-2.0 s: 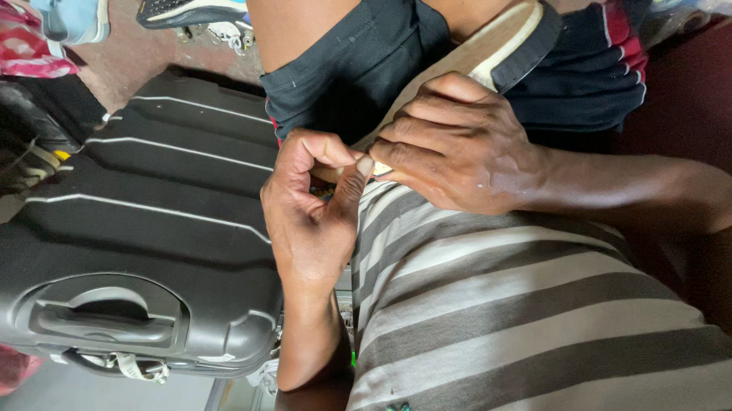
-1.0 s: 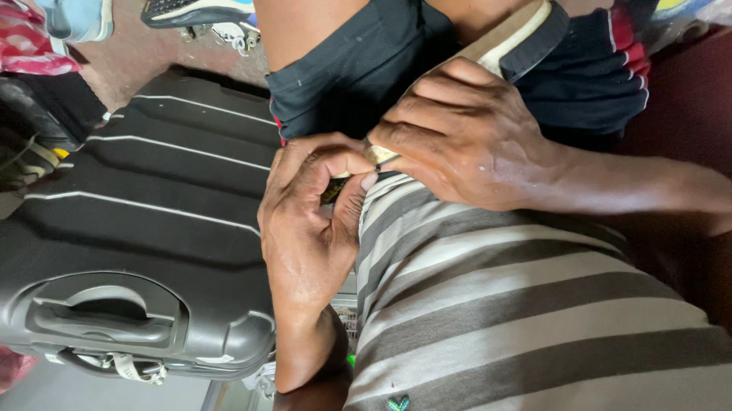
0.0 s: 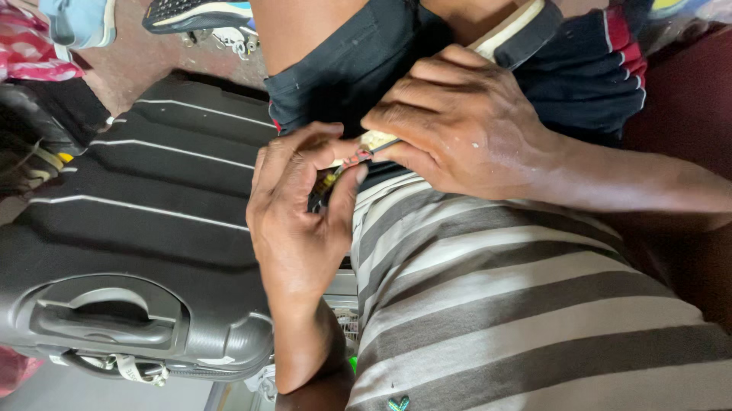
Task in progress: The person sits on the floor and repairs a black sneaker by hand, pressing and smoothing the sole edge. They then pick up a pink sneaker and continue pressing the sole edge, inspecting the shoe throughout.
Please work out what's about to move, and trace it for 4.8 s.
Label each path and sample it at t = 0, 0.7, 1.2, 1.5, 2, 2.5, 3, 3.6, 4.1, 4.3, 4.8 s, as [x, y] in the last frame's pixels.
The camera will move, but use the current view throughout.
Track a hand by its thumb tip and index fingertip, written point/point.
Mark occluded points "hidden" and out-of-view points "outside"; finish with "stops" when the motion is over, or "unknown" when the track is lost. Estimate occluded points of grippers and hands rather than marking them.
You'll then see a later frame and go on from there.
cream shoe sole with black, yellow and red tread: [419, 94] [419, 93] [424, 89] [419, 81] [406, 97] [386, 110] [382, 113] [386, 118] [372, 131] [370, 138] [367, 143]
left hand: [365, 163]/[349, 139] [366, 152]/[348, 145] [369, 172]/[352, 149] [366, 158]/[348, 152] [322, 160]/[312, 136] [354, 198]/[305, 183] [348, 199]/[320, 190] [355, 196]/[328, 185] [355, 187]/[337, 173] [348, 182]/[333, 169] [346, 180]/[328, 165]
right hand: [373, 159]/[366, 120] [373, 161]/[368, 125] [387, 161]/[376, 132] [388, 165]/[376, 135] [396, 163]/[374, 133] [395, 156]/[382, 125] [397, 156]/[381, 128] [377, 164]/[364, 127] [368, 153]/[374, 115] [369, 160]/[370, 119] [374, 163]/[370, 132]

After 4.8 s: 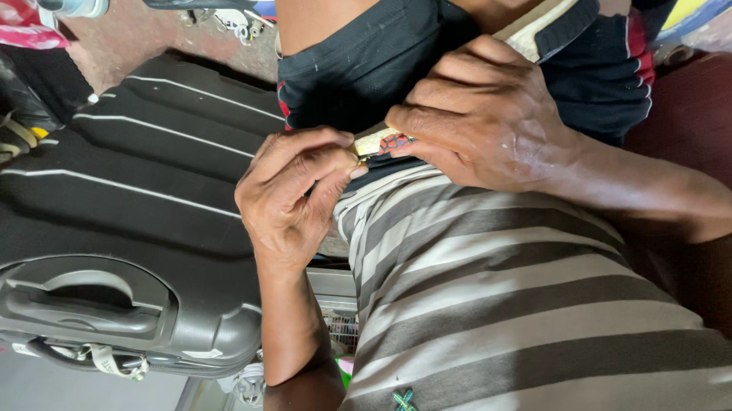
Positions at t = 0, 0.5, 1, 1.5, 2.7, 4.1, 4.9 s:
cream shoe sole with black, yellow and red tread: [389, 132] [392, 136] [387, 134] [385, 139] [387, 133] [330, 147] [310, 141]
left hand: [364, 169]/[349, 152] [376, 180]/[363, 159] [362, 159]/[345, 149] [361, 159]/[342, 153] [380, 154]/[354, 120] [269, 179]/[197, 207] [302, 196]/[203, 211]
right hand: [395, 153]/[394, 120] [399, 156]/[396, 122] [391, 155]/[390, 115] [393, 157]/[393, 126] [388, 153]/[393, 114] [375, 139]/[383, 105] [363, 103]/[346, 87]

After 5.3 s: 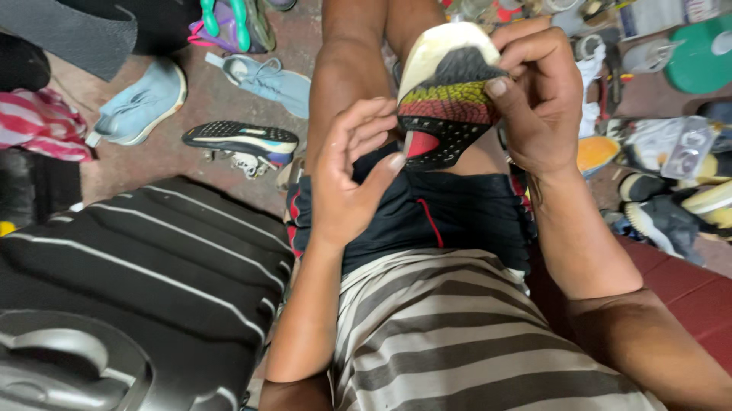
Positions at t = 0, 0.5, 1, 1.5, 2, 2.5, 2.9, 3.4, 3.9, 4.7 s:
cream shoe sole with black, yellow and red tread: [446, 100] [488, 103] [486, 106] [449, 130] [430, 141] [435, 148] [448, 145] [474, 135] [479, 139] [368, 186]
left hand: [402, 158]/[378, 101] [449, 109]/[445, 96] [447, 132]/[455, 101] [441, 151]/[417, 108] [412, 150]/[390, 138] [420, 158]/[402, 148] [433, 158]/[414, 146] [460, 150]/[434, 115] [474, 149]/[444, 115] [249, 117]/[233, 78]
right hand: [487, 83]/[504, 66] [510, 76]/[535, 65] [513, 88]/[530, 77] [459, 142]/[469, 117] [440, 141]/[451, 104] [448, 158]/[457, 118] [455, 152]/[473, 121] [488, 140]/[492, 122] [514, 125]/[505, 136] [460, 174]/[417, 152]

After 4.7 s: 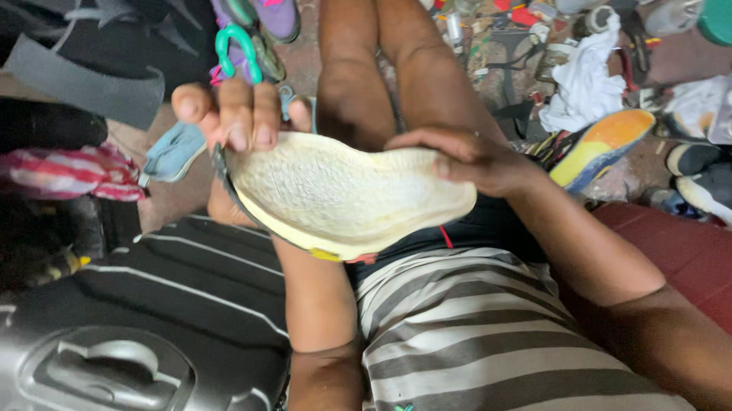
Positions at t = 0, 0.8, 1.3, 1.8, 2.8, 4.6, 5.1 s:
cream shoe sole with black, yellow and red tread: [343, 194] [349, 99] [365, 105] [382, 96] [349, 95] [291, 120] [298, 123]
left hand: [210, 145]/[189, 112] [348, 126]/[346, 101] [308, 104]/[334, 88] [391, 155]/[378, 125] [356, 171]/[347, 147] [322, 192]/[317, 183] unknown
right hand: [437, 170]/[397, 151] [396, 160]/[397, 125] [411, 159]/[404, 112] [412, 113]/[402, 96] [401, 164]/[401, 139] unknown

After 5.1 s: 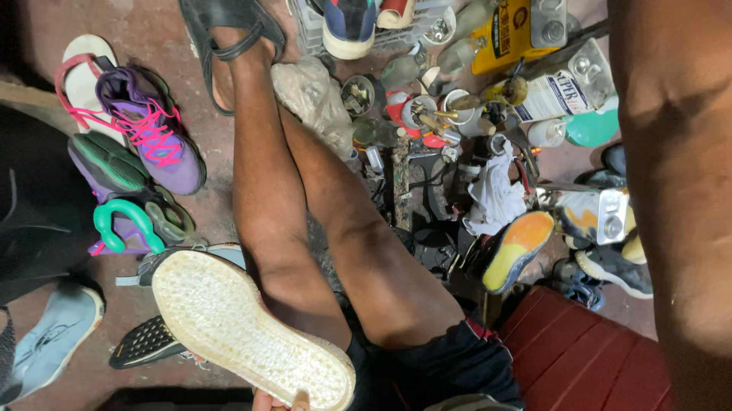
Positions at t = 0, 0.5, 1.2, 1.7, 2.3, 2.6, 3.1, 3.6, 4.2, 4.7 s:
cream shoe sole with black, yellow and red tread: [271, 350] [282, 360] outside outside outside stops
pink sneaker upper: hidden hidden [450, 228] [476, 300] outside outside outside outside [368, 397] outside

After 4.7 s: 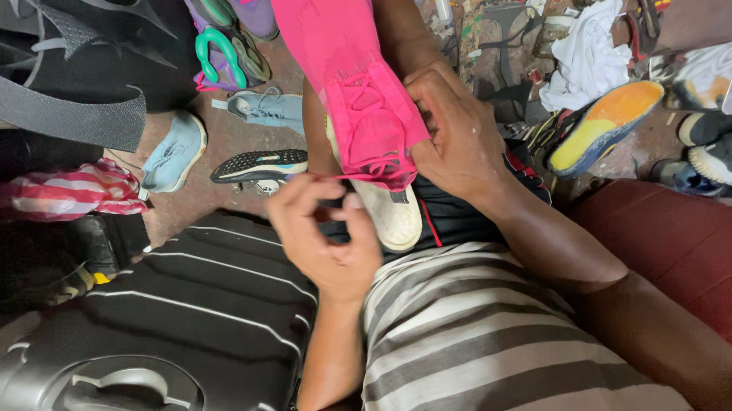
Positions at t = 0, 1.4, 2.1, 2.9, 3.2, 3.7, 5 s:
cream shoe sole with black, yellow and red tread: [383, 205] [383, 205] [373, 159] [335, 192] [304, 198] [274, 226] [244, 237]
pink sneaker upper: [355, 82] [425, 184] [469, 186] [453, 235] [434, 249] [417, 271] [393, 273]
left hand: [355, 195]/[336, 179] [375, 181]/[356, 152] [344, 84]/[336, 60] [316, 126]/[299, 105] [291, 152]/[269, 130] [269, 209]/[242, 192] [237, 266]/[257, 211]
right hand: [402, 120]/[405, 95] [439, 189]/[407, 146] [492, 157]/[462, 160] [456, 199]/[435, 186] [431, 221]/[404, 184] [419, 261]/[381, 210] [392, 260]/[358, 213]

